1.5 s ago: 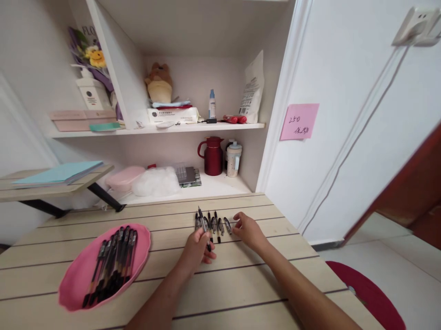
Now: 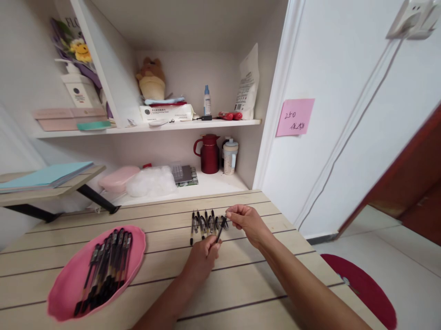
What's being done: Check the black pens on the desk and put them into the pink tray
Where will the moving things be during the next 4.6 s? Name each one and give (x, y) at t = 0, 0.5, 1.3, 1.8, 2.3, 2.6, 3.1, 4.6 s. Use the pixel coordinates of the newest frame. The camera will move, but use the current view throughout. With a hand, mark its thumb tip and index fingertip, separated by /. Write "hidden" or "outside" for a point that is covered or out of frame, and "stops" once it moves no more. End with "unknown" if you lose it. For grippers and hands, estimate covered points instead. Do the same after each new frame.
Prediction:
black gel pen: (219, 234) (220, 234) (222, 236) (222, 234) (222, 234) (221, 236) (209, 230) (209, 225)
clear and black pen cap: (225, 224) (225, 224) (225, 224) (225, 224) (225, 224) (225, 224) (225, 224) (214, 208)
left hand: (220, 246)/(224, 247) (221, 246)/(225, 247) (223, 248)/(227, 248) (222, 248)/(226, 248) (222, 248)/(226, 249) (222, 249)/(226, 249) (214, 239)/(215, 245) (208, 235)/(213, 231)
right hand: (227, 214)/(228, 214) (226, 214)/(229, 216) (227, 218)/(229, 218) (227, 218)/(229, 218) (227, 217)/(228, 217) (226, 217)/(232, 219) (228, 215)/(230, 216) (211, 210)/(212, 212)

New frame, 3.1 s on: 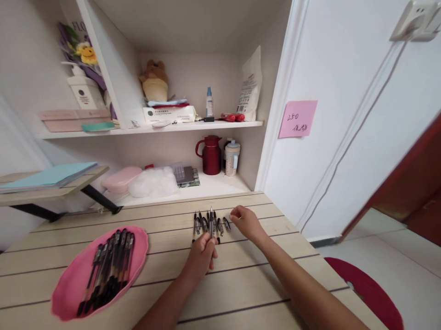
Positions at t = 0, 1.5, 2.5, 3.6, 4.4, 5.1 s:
black gel pen: (210, 231) (210, 227) (141, 222) (216, 229) hidden hidden
black gel pen: (216, 228) (216, 228) (216, 228) (215, 227) (204, 239) (210, 235)
clear and black pen cap: (227, 224) (216, 210) (148, 209) hidden hidden hidden
left hand: (215, 241)/(217, 246) (210, 237)/(215, 233) (134, 237)/(138, 236) (194, 245)/(199, 244) (209, 245)/(209, 250) (211, 248)/(214, 254)
right hand: (230, 217)/(232, 217) (213, 211)/(214, 214) (226, 213)/(228, 219) (218, 238)/(221, 243) (223, 233)/(226, 227) (222, 214)/(222, 212)

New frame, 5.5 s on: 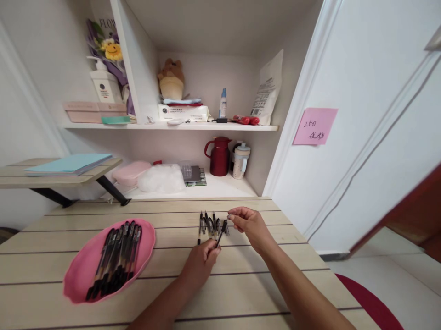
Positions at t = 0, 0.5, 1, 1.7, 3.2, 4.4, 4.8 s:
black gel pen: (220, 237) (220, 238) (220, 238) (219, 235) (218, 233) (210, 226) (115, 240)
clear and black pen cap: (227, 229) (227, 229) (227, 229) (227, 229) (233, 205) (213, 209) (121, 223)
left hand: (220, 250)/(222, 257) (220, 250)/(222, 258) (220, 251)/(223, 256) (219, 247)/(220, 256) (219, 246)/(219, 255) (207, 242)/(211, 243) (117, 250)/(117, 258)
right hand: (230, 216)/(230, 214) (227, 222)/(228, 221) (227, 223)/(229, 223) (224, 219)/(227, 221) (230, 207)/(229, 205) (224, 236)/(221, 235) (255, 258)/(259, 264)

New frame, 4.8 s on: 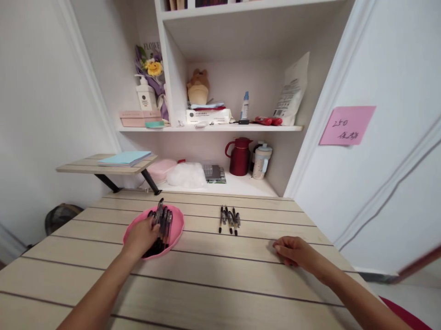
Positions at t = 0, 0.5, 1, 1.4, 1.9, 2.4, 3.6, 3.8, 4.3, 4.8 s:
black gel pen: (234, 221) (234, 221) (231, 224) (223, 222) (226, 226) (233, 224) stops
left hand: (159, 225)/(158, 230) (164, 217)/(164, 219) (232, 228)/(233, 233) (230, 228)/(229, 233) (230, 231)/(231, 235) (233, 235)/(237, 234) stops
right hand: (274, 247)/(278, 254) (242, 233)/(245, 238) (236, 235)/(237, 242) (247, 227)/(246, 222) (247, 228)/(244, 221) (241, 202)/(241, 202) (239, 207)/(243, 212) stops

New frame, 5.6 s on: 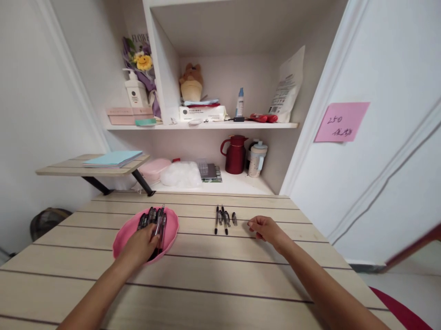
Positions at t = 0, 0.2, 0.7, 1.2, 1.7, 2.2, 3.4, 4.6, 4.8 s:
black gel pen: (158, 226) (161, 226) (215, 232) (221, 235) (219, 234) (217, 234) hidden hidden hidden
clear and black pen cap: (234, 218) (234, 218) (237, 214) (231, 205) (222, 220) (220, 221) hidden hidden hidden
left hand: (159, 234)/(160, 236) (160, 236)/(162, 236) (211, 251)/(216, 246) (218, 256)/(222, 250) (218, 253)/(222, 249) (216, 253)/(220, 256) (200, 228)/(200, 227) (220, 236)/(221, 243) (221, 237)/(222, 244)
right hand: (249, 224)/(251, 228) (246, 225)/(249, 230) (239, 219)/(238, 216) (231, 205)/(232, 200) (220, 223)/(220, 218) (217, 225)/(217, 221) (224, 227)/(226, 233) (233, 204)/(232, 203) (231, 204)/(231, 203)

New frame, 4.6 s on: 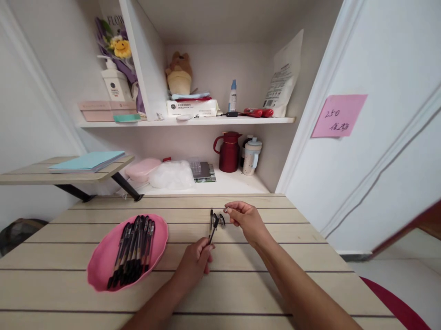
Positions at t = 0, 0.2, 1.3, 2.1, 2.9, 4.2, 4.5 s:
right hand: (228, 210)/(227, 208) (226, 210)/(226, 208) (220, 219)/(223, 218) (222, 218)/(226, 220) (224, 217)/(225, 212) (214, 218)/(215, 218) (214, 220)/(216, 220)

